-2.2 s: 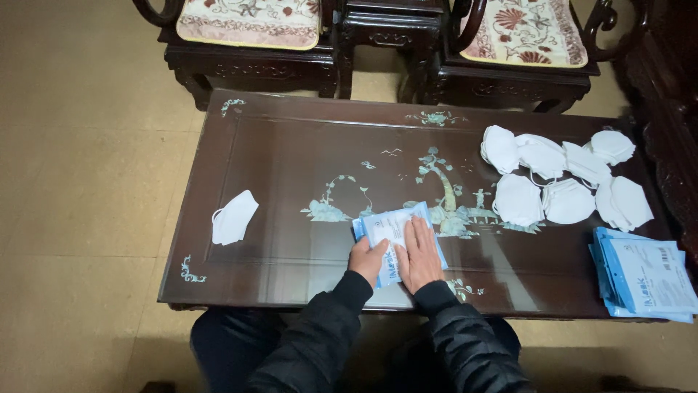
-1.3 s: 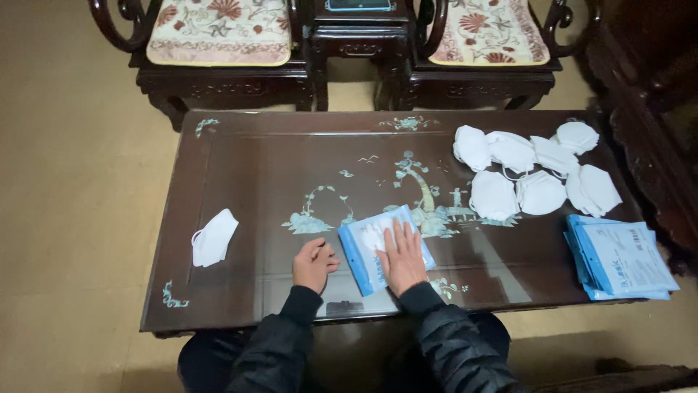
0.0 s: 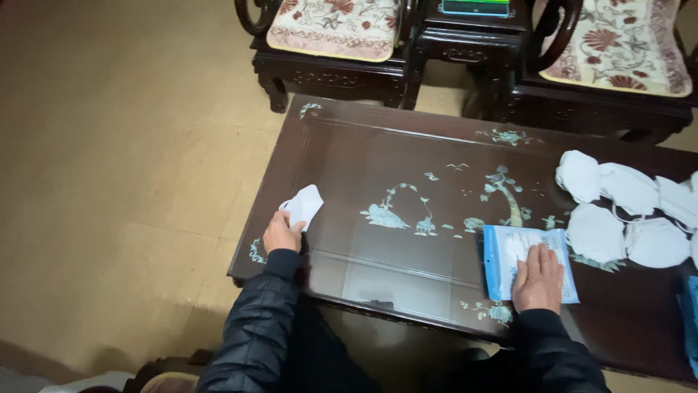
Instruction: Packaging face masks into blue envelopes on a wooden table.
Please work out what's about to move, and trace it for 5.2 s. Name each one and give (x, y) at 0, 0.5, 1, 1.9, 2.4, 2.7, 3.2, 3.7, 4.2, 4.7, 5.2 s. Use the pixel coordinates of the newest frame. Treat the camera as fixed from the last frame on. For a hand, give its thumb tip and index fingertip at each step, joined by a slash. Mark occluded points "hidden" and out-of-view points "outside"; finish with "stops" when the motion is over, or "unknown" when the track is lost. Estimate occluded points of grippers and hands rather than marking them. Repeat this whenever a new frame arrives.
blue plastic mask envelope: (530, 264) (530, 264) (530, 264) (530, 264) (530, 264) (530, 264) (530, 264) (528, 265) (470, 261) (456, 264) (455, 262)
white folded face mask: (302, 207) (423, 241) (432, 241) (426, 243) (428, 244) (424, 262) (423, 255) (425, 258) (431, 265) (425, 262) hidden
left hand: (302, 223)/(290, 220) (405, 240)/(398, 237) (412, 241)/(411, 244) (421, 250)/(418, 251) (416, 255)/(416, 250) (409, 239)/(416, 236) (423, 246)/(417, 244) (422, 249)/(418, 245) (428, 262)/(429, 262) (433, 244)/(428, 249) (450, 260)/(435, 257)
right hand: (522, 262)/(534, 246) (519, 264)/(532, 248) (491, 257)/(509, 241) (430, 254)/(433, 260) (438, 257)/(433, 255) (432, 260)/(437, 252) (475, 255)/(483, 248) (491, 269)/(507, 263) (457, 269)/(461, 264) (455, 260)/(468, 240) (454, 263)/(469, 241)

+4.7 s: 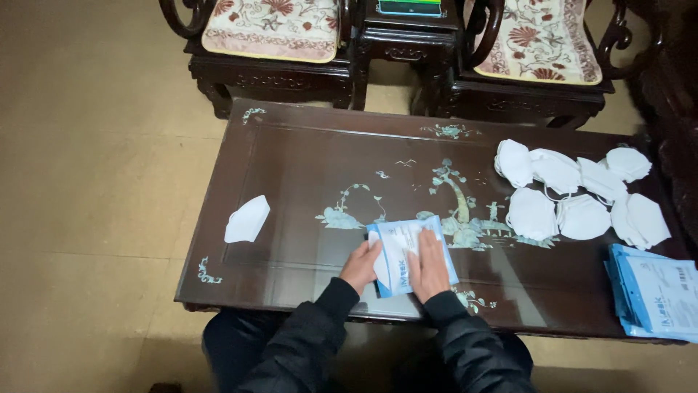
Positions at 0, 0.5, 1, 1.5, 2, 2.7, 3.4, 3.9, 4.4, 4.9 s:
blue plastic mask envelope: (411, 255) (411, 254) (411, 255) (410, 255) (450, 250) (484, 252) stops
white folded face mask: (248, 219) (248, 219) (248, 219) (248, 219) (248, 219) (253, 217) (254, 217) (291, 216) (391, 247) (383, 233)
left hand: (388, 239)/(385, 244) (407, 252)/(393, 251) (407, 248)/(393, 247) (395, 249)/(387, 250) (353, 241)/(351, 238) (252, 226)/(242, 220) (251, 234)/(238, 227) (297, 228)/(285, 221) (372, 238)/(369, 242) (373, 237)/(372, 242)
right hand: (410, 251)/(421, 231) (410, 254)/(422, 231) (410, 254)/(419, 233) (404, 255)/(413, 233) (442, 247)/(449, 230) (476, 249)/(485, 233) (471, 247)/(483, 232) (471, 247)/(482, 233) (473, 246)/(492, 229) (388, 246)/(386, 250)

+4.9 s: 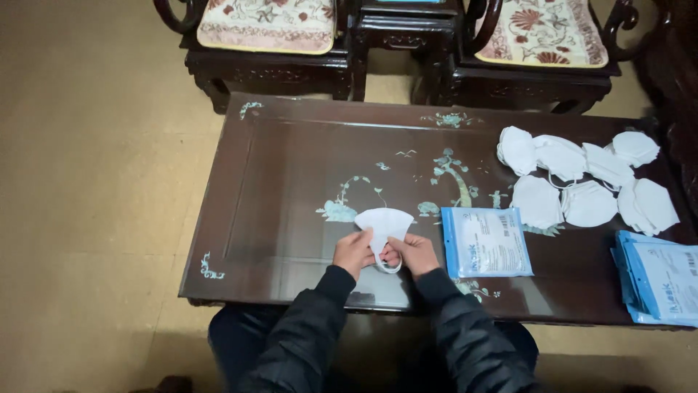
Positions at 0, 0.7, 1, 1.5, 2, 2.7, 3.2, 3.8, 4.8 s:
blue plastic mask envelope: (486, 242) (486, 242) (486, 242) (486, 242) (487, 241) (412, 247) stops
white folded face mask: (384, 226) (389, 252) (385, 242) (381, 241) (380, 241) (380, 249) hidden hidden hidden
left hand: (374, 229)/(373, 234) (378, 250)/(379, 240) (364, 222)/(377, 226) (381, 233)/(375, 230) (382, 234)/(377, 233) (381, 237)/(379, 239) (418, 235)/(406, 232) (416, 239)/(407, 241) (416, 232)/(404, 234)
right hand: (389, 239)/(387, 243) (403, 241)/(393, 237) (395, 239)/(399, 233) (452, 241)/(470, 231) (464, 246)/(471, 249) (406, 250)/(415, 241) (419, 246)/(435, 220) (418, 246)/(433, 220) (418, 247)/(424, 223)

